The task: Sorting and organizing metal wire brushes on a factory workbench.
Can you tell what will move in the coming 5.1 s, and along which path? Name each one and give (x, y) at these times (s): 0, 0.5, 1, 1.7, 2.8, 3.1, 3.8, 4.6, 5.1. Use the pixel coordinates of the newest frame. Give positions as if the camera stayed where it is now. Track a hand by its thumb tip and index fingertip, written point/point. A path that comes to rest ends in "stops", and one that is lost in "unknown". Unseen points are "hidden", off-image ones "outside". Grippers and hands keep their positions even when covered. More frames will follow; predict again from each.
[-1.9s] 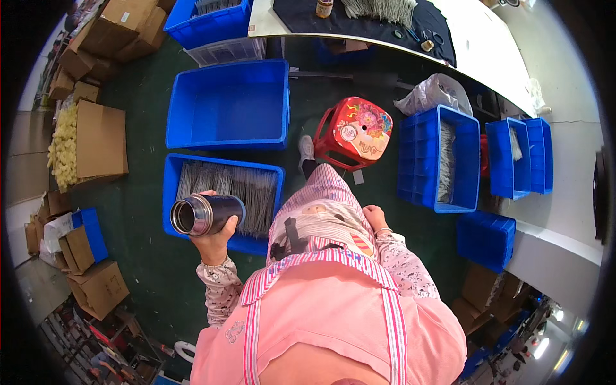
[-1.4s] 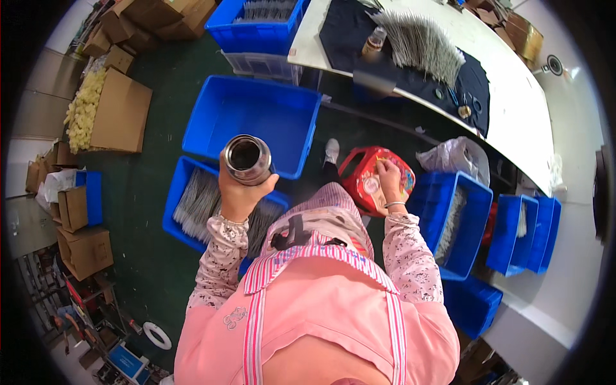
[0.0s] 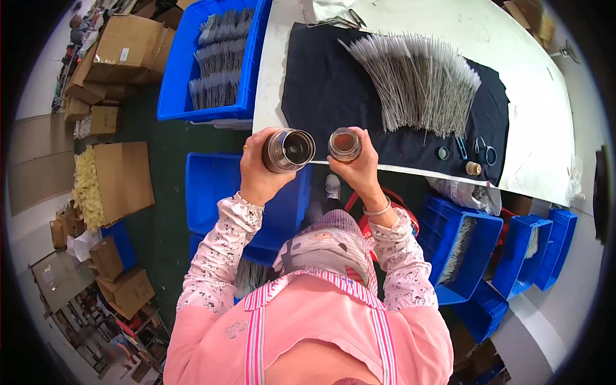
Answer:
dark steel thermos flask: (288, 151) (287, 154) (292, 152) (305, 141) (295, 149) (296, 155) (327, 189) (327, 202) (305, 230)
small glass bottle of amber tea: (344, 145) (338, 156) (343, 158) (352, 154) (335, 116) stops
beige thermos stopper: (473, 168) (473, 168) (473, 168) (473, 168) (473, 168) (473, 168) (476, 175) (340, 226) (279, 286)
left hand: (295, 165)/(276, 130) (288, 169)/(277, 130) (280, 164)/(281, 126) (292, 153)/(297, 114) (317, 164)/(302, 130) (318, 171)/(302, 134) (338, 207)/(332, 167) (342, 222)/(332, 183) (320, 257)/(325, 212)
right hand: (334, 155)/(347, 131) (329, 164)/(346, 139) (335, 166)/(351, 142) (342, 163)/(359, 139) (322, 125)/(342, 105) (343, 137)/(369, 117) (469, 165)/(475, 174) (359, 232)/(344, 200) (321, 269)/(299, 260)

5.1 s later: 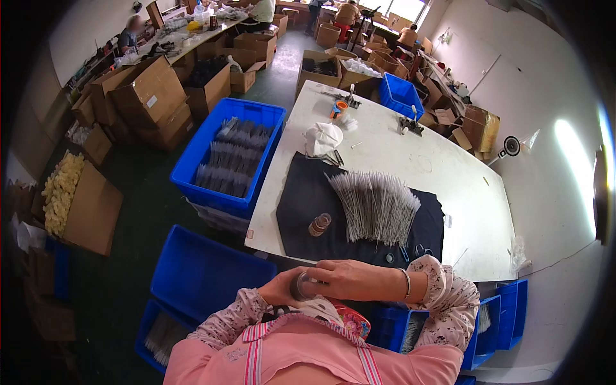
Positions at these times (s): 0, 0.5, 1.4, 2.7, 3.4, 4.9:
dark steel thermos flask: (299, 287) (295, 291) (294, 309) (386, 277) (458, 235) (459, 235)
beige thermos stopper: (310, 286) (298, 296) (339, 324) (426, 273) (468, 232) hidden
dark blue thermos cup cap: (426, 253) (426, 253) (426, 253) (426, 253) (426, 253) (474, 227)
left hand: (309, 307)/(315, 275) (302, 308)/(302, 275) (304, 328)/(310, 300) (378, 290)/(390, 268) (417, 275)/(415, 259) (421, 262)/(419, 252)
right hand: (326, 291)/(314, 283) (307, 309)/(297, 280) (317, 335)/(320, 306) (398, 286)/(409, 270) (461, 235)/(465, 235) (464, 232)/(472, 232)

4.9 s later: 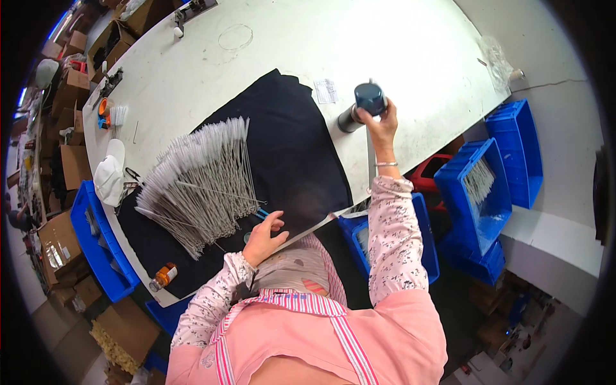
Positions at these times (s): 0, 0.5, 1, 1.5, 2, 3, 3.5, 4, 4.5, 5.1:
dark steel thermos flask: (350, 119) (348, 119) (353, 118) (354, 117) (355, 118) (399, 86) (390, 89) stops
dark blue thermos cup cap: (370, 97) (363, 109) (366, 104) (366, 109) (362, 109) (417, 72) (410, 76) stops
small round metal bottle lid: (248, 238) (248, 238) (248, 238) (248, 238) (248, 238) (248, 238) (248, 238) (197, 264) (151, 286) hidden
left hand: (286, 233)/(279, 212) (350, 134)/(348, 105) (356, 131)/(359, 103) (358, 131)/(361, 107) (357, 131)/(359, 108) (287, 231)/(280, 221) (227, 284)/(222, 285) (190, 287)/(186, 285) (176, 275)/(156, 269) (176, 274)/(161, 268)
right hand: (359, 110)/(380, 97) (350, 124)/(376, 108) (367, 115)/(387, 83) (368, 127)/(376, 101) (364, 123)/(368, 91) (409, 77)/(418, 62) (284, 180)/(279, 175) (265, 240)/(254, 227) (162, 283)/(153, 275) (166, 282)/(157, 283)

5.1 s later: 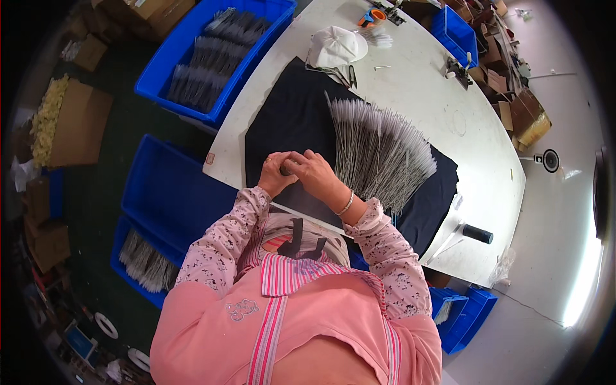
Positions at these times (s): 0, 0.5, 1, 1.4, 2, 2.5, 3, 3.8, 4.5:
small glass bottle of amber tea: (288, 167) (284, 167) (323, 127) (380, 75) (387, 78) stops
small round metal bottle lid: hidden hidden (338, 112) (366, 92) (398, 70) stops
left hand: (294, 176)/(293, 155) (292, 172)/(292, 155) (272, 182)/(254, 158) (239, 267)/(227, 256) (284, 252)/(275, 246) (304, 259)/(292, 250) (282, 273)/(270, 258) (273, 234)/(270, 222) (297, 231)/(295, 225)
right hand: (298, 174)/(289, 162) (292, 170)/(295, 160) (329, 119)/(339, 112) (388, 69)/(394, 71) (405, 84)/(406, 77) (340, 256)/(337, 253) (302, 222)/(303, 219) (291, 243)/(287, 242) (322, 221)/(321, 219)

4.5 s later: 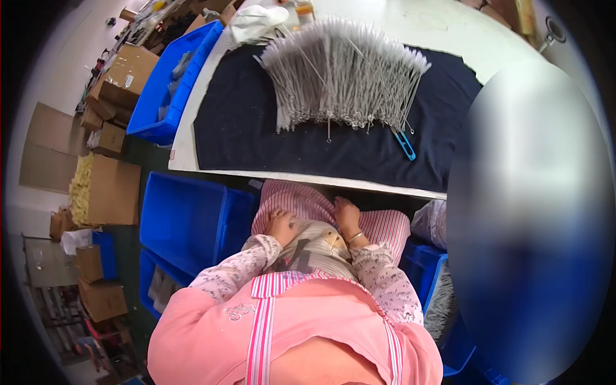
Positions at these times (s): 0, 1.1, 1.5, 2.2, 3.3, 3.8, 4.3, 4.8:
handful of white-tipped wire brushes: hidden hidden hidden (273, 101) (289, 96) (256, 86) (198, 90) (186, 106)
left hand: (297, 220)/(295, 214) (287, 91)/(290, 94) (294, 101)/(294, 100) (279, 100)/(280, 100) (301, 108)/(296, 106) (262, 95)/(269, 92) (201, 96)/(209, 95) (187, 116)/(197, 118)
right hand: (336, 205)/(335, 203) (302, 97)/(298, 88) (297, 95)/(285, 84) (300, 94)/(288, 88) (305, 97)/(303, 96) (305, 99)/(300, 98) (308, 96)/(302, 94) (302, 95)/(292, 90)

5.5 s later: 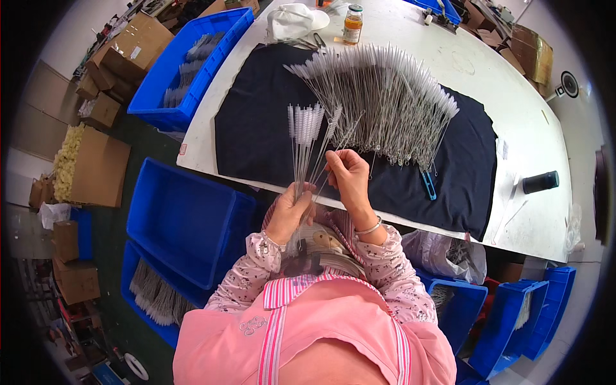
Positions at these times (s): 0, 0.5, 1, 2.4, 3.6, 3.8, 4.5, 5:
handful of white-tipped wire brushes: (303, 168) (306, 167) (295, 172) (269, 170) (309, 145) (314, 160) (288, 168) (272, 154)
thin bunch of white-tipped wire brushes: hidden hidden hidden (317, 148) (325, 191) (327, 188) (335, 194) (337, 192)
left hand: (310, 191)/(315, 189) (311, 193)/(315, 189) (303, 192)/(310, 189) (277, 168)/(282, 153) (299, 188)/(289, 156) (314, 197)/(305, 175) (300, 176)/(291, 150) (273, 145)/(271, 135)
right hand: (328, 153)/(329, 158) (321, 154)/(321, 158) (319, 160)/(317, 165) (324, 182)/(322, 175) (301, 150)/(307, 143) (308, 152)/(306, 148) (315, 157)/(316, 159) (310, 195)/(308, 194)

